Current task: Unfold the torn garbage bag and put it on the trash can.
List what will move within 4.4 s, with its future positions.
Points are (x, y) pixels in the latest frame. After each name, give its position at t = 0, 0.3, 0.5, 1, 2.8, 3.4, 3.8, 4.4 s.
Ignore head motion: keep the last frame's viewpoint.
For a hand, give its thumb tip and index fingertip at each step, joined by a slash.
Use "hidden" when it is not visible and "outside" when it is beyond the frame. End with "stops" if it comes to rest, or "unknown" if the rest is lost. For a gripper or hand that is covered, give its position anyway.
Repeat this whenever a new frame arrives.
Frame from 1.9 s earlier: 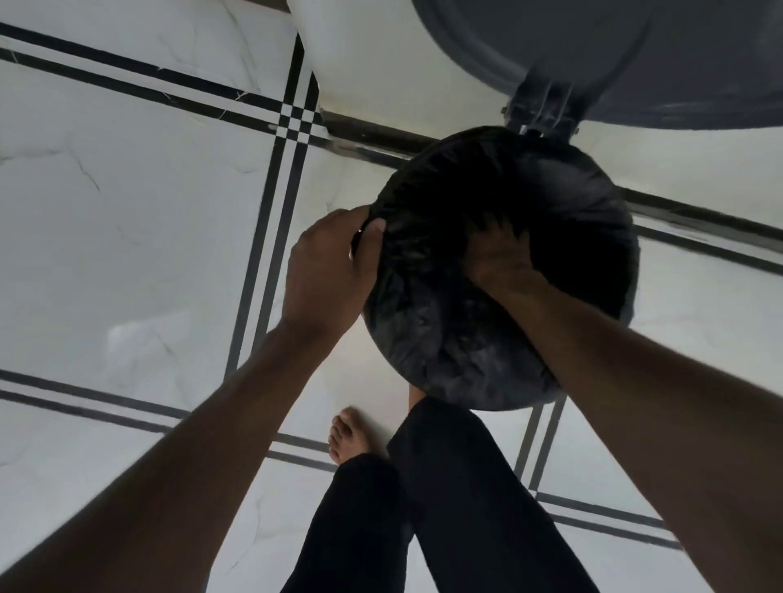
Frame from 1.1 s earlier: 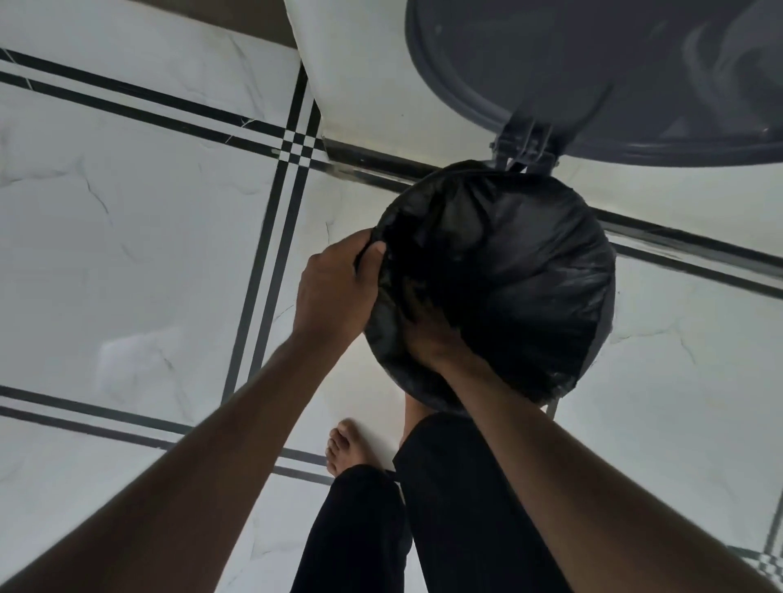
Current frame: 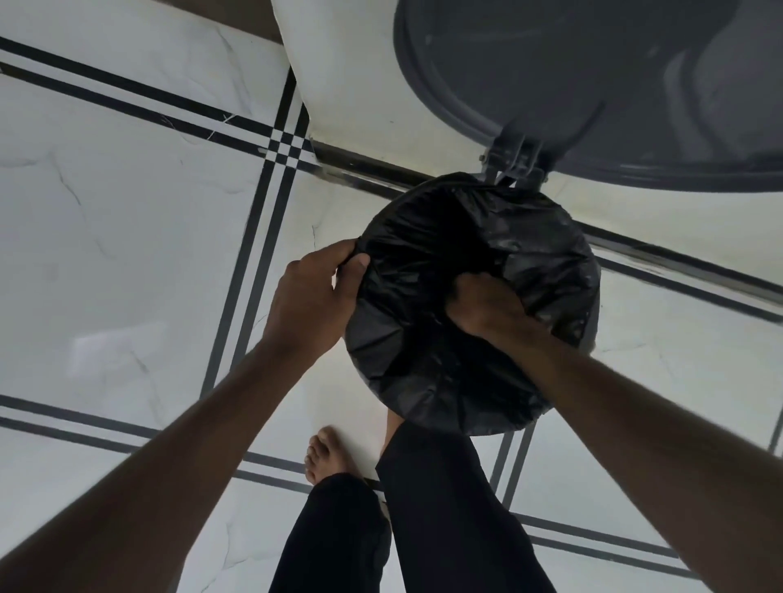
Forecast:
left hand: (359, 251)/(368, 257) (357, 251)/(368, 254) (358, 252)/(368, 255) (357, 250)/(370, 258) (359, 250)/(371, 253) (357, 253)/(372, 246) (356, 260)/(368, 245) (349, 358)/(365, 364)
right hand: (451, 295)/(458, 291) (376, 297)/(401, 283) (380, 315)/(392, 311) (416, 276)/(407, 273) (404, 318)/(405, 317) (448, 270)/(454, 259) (419, 339)/(433, 330) (566, 395)/(524, 392)

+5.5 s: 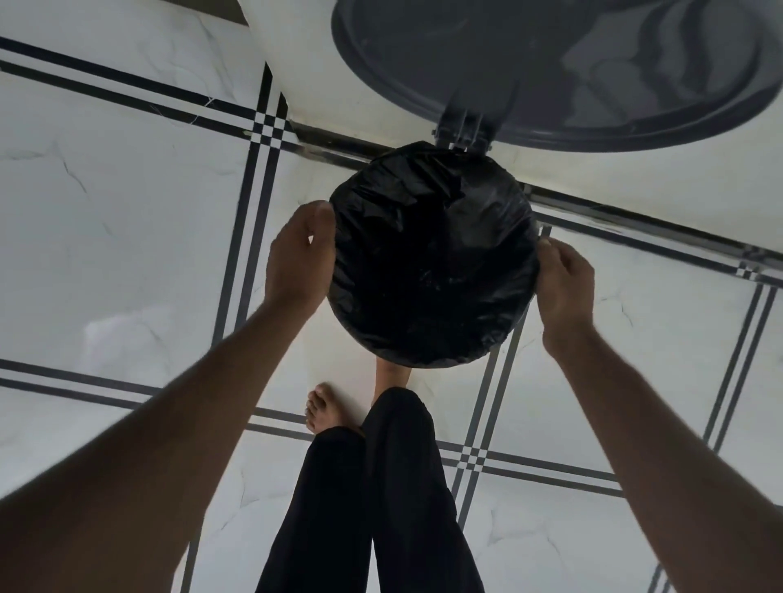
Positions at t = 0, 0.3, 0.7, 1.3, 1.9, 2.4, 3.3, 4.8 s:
black garbage bag: (433, 254) (429, 254) (428, 256) (426, 260) (425, 260) (424, 254) (424, 253) (435, 385)
gray trash can lid: (557, 59) (557, 59) (557, 59) (557, 59) (557, 59) (557, 59) (557, 59) (453, 251)
left hand: (325, 203)/(339, 232) (341, 152)/(361, 200) (399, 138)/(392, 168) (392, 142)/(381, 168) (388, 117)/(401, 158) (317, 152)/(329, 155) (378, 112)/(382, 159) (341, 280)/(340, 242)
right hand: (540, 247)/(528, 257) (514, 185)/(508, 209) (490, 174)/(492, 181) (489, 169)/(485, 172) (487, 163)/(481, 172) (551, 183)/(544, 187) (522, 161)/(498, 164) (581, 319)/(602, 268)

